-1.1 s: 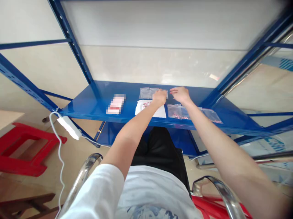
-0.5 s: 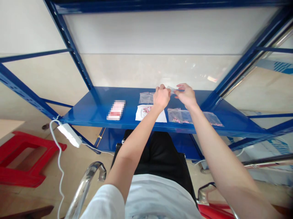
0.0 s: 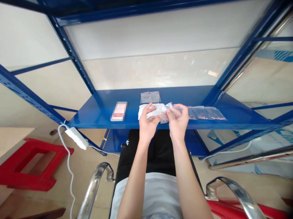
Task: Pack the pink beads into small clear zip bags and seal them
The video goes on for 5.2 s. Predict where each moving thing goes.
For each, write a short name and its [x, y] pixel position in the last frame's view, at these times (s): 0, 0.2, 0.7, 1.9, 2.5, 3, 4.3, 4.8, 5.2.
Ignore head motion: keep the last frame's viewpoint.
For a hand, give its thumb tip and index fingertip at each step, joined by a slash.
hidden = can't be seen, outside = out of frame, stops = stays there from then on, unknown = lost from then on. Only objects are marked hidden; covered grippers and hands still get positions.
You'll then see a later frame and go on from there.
small clear zip bag: [168, 112] [159, 116] [155, 117] [149, 120] [147, 117] [147, 115] [144, 118] stops
left hand: [160, 115]/[153, 104] [156, 118]/[150, 109] [154, 119]/[147, 111] [154, 127]/[151, 110] [152, 117]/[150, 108] [153, 119]/[147, 106] [149, 121]/[143, 110] [150, 121]/[145, 111] [151, 121]/[148, 113]
right hand: [166, 108]/[173, 105] [163, 111]/[167, 114] [161, 115]/[163, 118] [150, 117]/[151, 120] [147, 112]/[150, 114] [148, 112]/[149, 111] [152, 111]/[149, 112] [151, 110]/[149, 112] [145, 115]/[146, 118]

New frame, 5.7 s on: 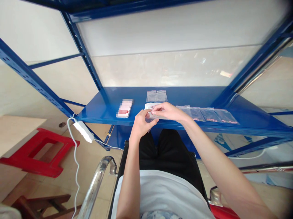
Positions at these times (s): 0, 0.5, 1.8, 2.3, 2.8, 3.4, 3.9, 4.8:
left hand: [157, 119]/[153, 112] [156, 119]/[152, 112] [155, 118]/[151, 111] [155, 119]/[150, 111] [155, 119]/[151, 111] [155, 119]/[151, 111] [153, 116]/[147, 112] [155, 117]/[149, 111]
right hand: [152, 112]/[153, 115] [159, 109]/[157, 110] [162, 108]/[162, 108] [162, 108]/[160, 108] [156, 107]/[156, 109] [152, 111]/[153, 115] [157, 110]/[154, 110] [148, 113]/[150, 115]

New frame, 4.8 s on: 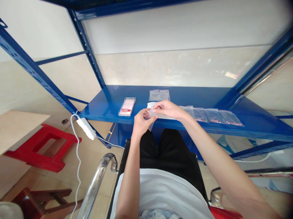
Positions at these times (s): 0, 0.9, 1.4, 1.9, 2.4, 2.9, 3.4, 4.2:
small clear zip bag: [151, 119] [150, 119] [150, 119] [150, 119] [150, 119] [149, 119] [151, 120] [155, 124]
right hand: [151, 112]/[153, 114] [159, 109]/[157, 110] [159, 107]/[156, 108] [154, 107]/[153, 110] [161, 108]/[158, 108] [162, 107]/[159, 108] [153, 112]/[155, 115] [158, 118]/[160, 119]

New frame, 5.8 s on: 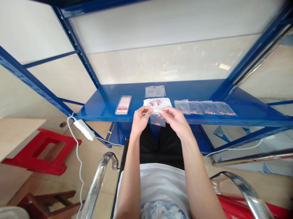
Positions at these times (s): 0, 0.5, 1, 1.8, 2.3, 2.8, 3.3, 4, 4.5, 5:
small clear zip bag: [157, 118] [159, 120] [158, 118] [161, 120] [163, 121] [175, 112] [201, 102] [199, 106] [195, 106] [195, 106]
left hand: [154, 109]/[153, 111] [158, 112]/[156, 114] [156, 112]/[157, 115] [160, 114]/[160, 115] [161, 114]/[162, 116] [170, 116]/[170, 115] [195, 103]/[193, 101] [192, 104]/[194, 103] [157, 95]/[157, 93] [161, 90]/[162, 87]
right hand: [159, 111]/[160, 114] [159, 112]/[161, 116] [158, 111]/[159, 115] [163, 114]/[164, 118] [166, 113]/[168, 117] [180, 111]/[180, 109] [205, 105]/[206, 103] [203, 106]/[204, 106] [169, 91]/[169, 88] [168, 91]/[166, 90]

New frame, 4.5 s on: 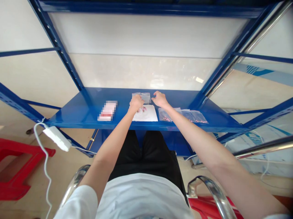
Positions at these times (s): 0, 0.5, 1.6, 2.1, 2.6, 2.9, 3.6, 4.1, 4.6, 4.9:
small clear zip bag: [146, 98] [149, 95] [141, 119] [137, 122] [135, 121] stops
left hand: [143, 102]/[143, 100] [147, 98]/[147, 95] [137, 123]/[136, 114] [142, 127]/[140, 111] [141, 125]/[139, 113] stops
right hand: [153, 99]/[154, 96] [153, 99]/[152, 98] [147, 117]/[149, 119] [138, 118]/[139, 123] [139, 117]/[137, 123] [140, 117]/[138, 121] [144, 110]/[143, 110] [138, 113]/[140, 113] [137, 118]/[141, 121] [147, 109]/[146, 108]

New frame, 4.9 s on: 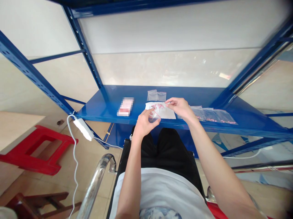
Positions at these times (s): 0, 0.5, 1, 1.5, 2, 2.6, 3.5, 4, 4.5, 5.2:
small clear zip bag: [154, 116] [150, 116] [150, 116] [153, 116] [152, 117] [151, 121] stops
right hand: [165, 106]/[163, 105] [164, 107]/[163, 108] [164, 108]/[163, 108] [154, 113]/[155, 116] [160, 107]/[158, 107] [154, 110]/[155, 112] [162, 112]/[161, 111] [160, 107]/[158, 107] [160, 107]/[159, 107] [152, 114]/[154, 117]

